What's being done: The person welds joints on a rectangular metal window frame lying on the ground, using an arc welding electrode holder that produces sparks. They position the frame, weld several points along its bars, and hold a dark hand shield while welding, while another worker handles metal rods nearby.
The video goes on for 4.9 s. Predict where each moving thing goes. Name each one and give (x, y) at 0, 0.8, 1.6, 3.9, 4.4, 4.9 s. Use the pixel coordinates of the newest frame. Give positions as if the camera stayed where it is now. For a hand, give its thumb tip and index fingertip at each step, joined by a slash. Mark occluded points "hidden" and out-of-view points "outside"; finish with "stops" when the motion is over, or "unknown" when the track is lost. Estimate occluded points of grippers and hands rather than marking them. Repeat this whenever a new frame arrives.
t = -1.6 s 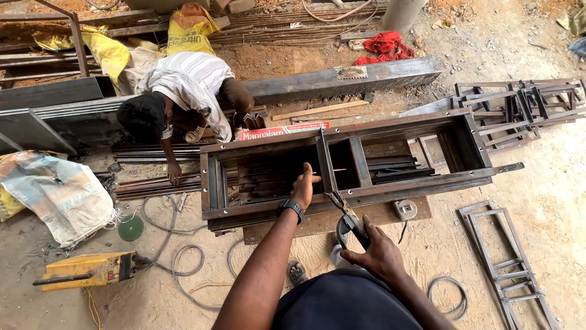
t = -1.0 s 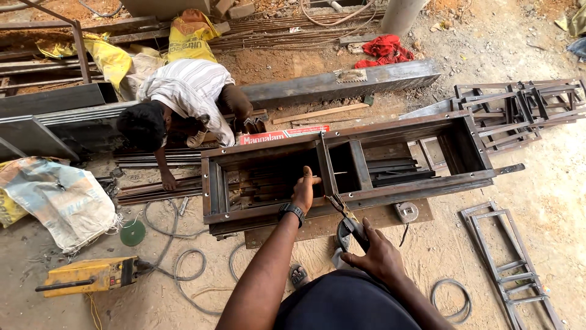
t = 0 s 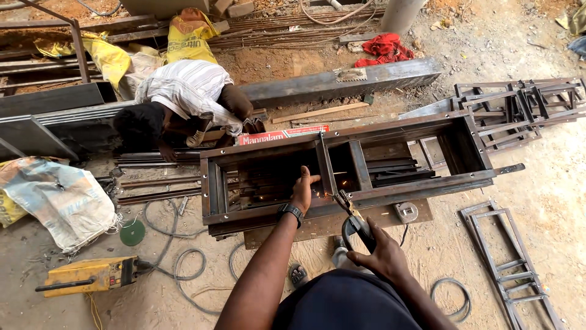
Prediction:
welding electrode holder: (358, 225) (357, 228) (358, 227) (474, 161) hidden hidden
short steel crossbar: hidden hidden hidden (383, 174) (371, 151) (347, 166)
right hand: (350, 256)/(373, 217) (347, 257)/(370, 219) (348, 258)/(370, 220) (402, 181)/(398, 180) (397, 147)/(392, 153) (374, 204)/(371, 194)

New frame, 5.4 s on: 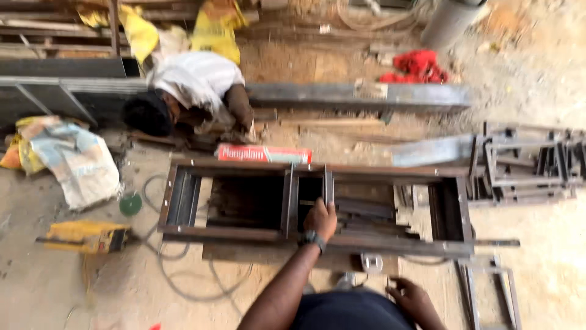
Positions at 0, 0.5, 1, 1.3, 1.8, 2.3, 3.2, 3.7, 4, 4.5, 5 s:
silver tape measure: (371, 262) (370, 266) (399, 272) (420, 259) (415, 268) (417, 233) (420, 167) stops
left hand: (332, 204)/(325, 210) (334, 218)/(320, 212) (333, 214)/(326, 215) (334, 215)/(326, 220) (332, 215)/(324, 220) (335, 215)/(326, 221) (336, 217)/(329, 220) stops
right hand: (389, 289)/(394, 280) (357, 270)/(379, 252) (386, 281)/(402, 269) (406, 264)/(423, 247) (411, 276)/(415, 259) unknown

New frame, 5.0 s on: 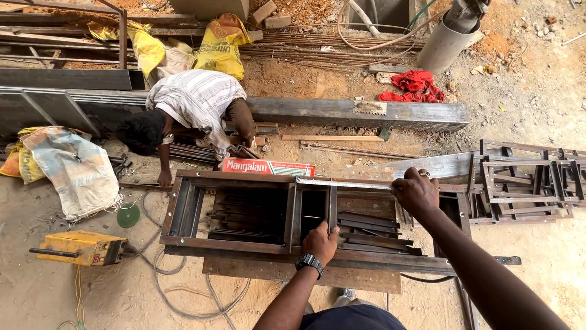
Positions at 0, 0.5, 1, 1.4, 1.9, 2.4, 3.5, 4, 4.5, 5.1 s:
welding electrode holder: hidden hidden hidden hidden hidden hidden hidden (485, 227) (436, 241) (364, 216)
silver tape measure: (420, 177) (419, 179) (420, 219) (416, 216) (413, 242) (378, 277) stops
left hand: (337, 227)/(331, 230) (336, 228)/(329, 234) (334, 228)/(323, 236) (335, 227)/(327, 235) (335, 227)/(326, 235) (334, 225)/(325, 232) (335, 227)/(324, 238) (329, 233)/(321, 243) (337, 228)/(328, 231) (341, 229)/(333, 233)
right hand: (391, 190)/(393, 188) (391, 193)/(394, 190) (391, 232)/(394, 228) (388, 228)/(390, 225) (398, 249)/(399, 243) (372, 279)/(374, 273) (458, 249)/(466, 249) (476, 242)/(482, 237) (432, 270)/(447, 245) (346, 247)/(378, 210)

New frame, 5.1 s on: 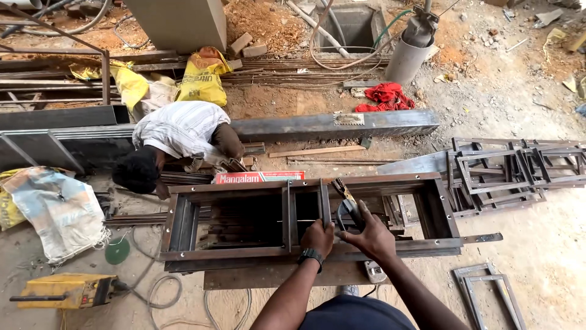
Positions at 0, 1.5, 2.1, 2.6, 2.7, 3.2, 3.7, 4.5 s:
welding electrode holder: (352, 206) (352, 210) (366, 209) (395, 232) (397, 236) (402, 255) (397, 270) (366, 278)
left hand: (332, 223)/(325, 229) (333, 223)/(326, 227) (333, 223)/(326, 229) (333, 223)/(325, 230) (333, 223)/(324, 230) (333, 223)/(326, 231) (334, 221)/(326, 229) (328, 215)/(315, 208)
right hand: (338, 237)/(364, 200) (340, 240)/(361, 203) (351, 242)/(379, 203) (374, 262)/(409, 228) (375, 266)/(411, 233) (380, 281)/(417, 253) (377, 298)/(413, 267) (353, 315)/(382, 277)

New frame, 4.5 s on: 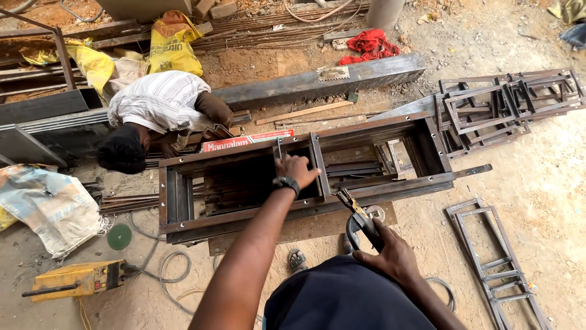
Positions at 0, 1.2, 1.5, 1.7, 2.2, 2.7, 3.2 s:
left hand: (320, 170)/(308, 166) (320, 159)/(314, 174) (321, 162)/(316, 176) (319, 160)/(315, 173) (318, 159)/(314, 170) (317, 160)/(314, 176) (317, 162)/(313, 171)
right hand: (355, 256)/(379, 220) (351, 258)/(370, 215) (350, 256)/(368, 212) (350, 255)/(369, 214) (349, 255)/(371, 215) (350, 258)/(370, 218) (358, 252)/(381, 216)

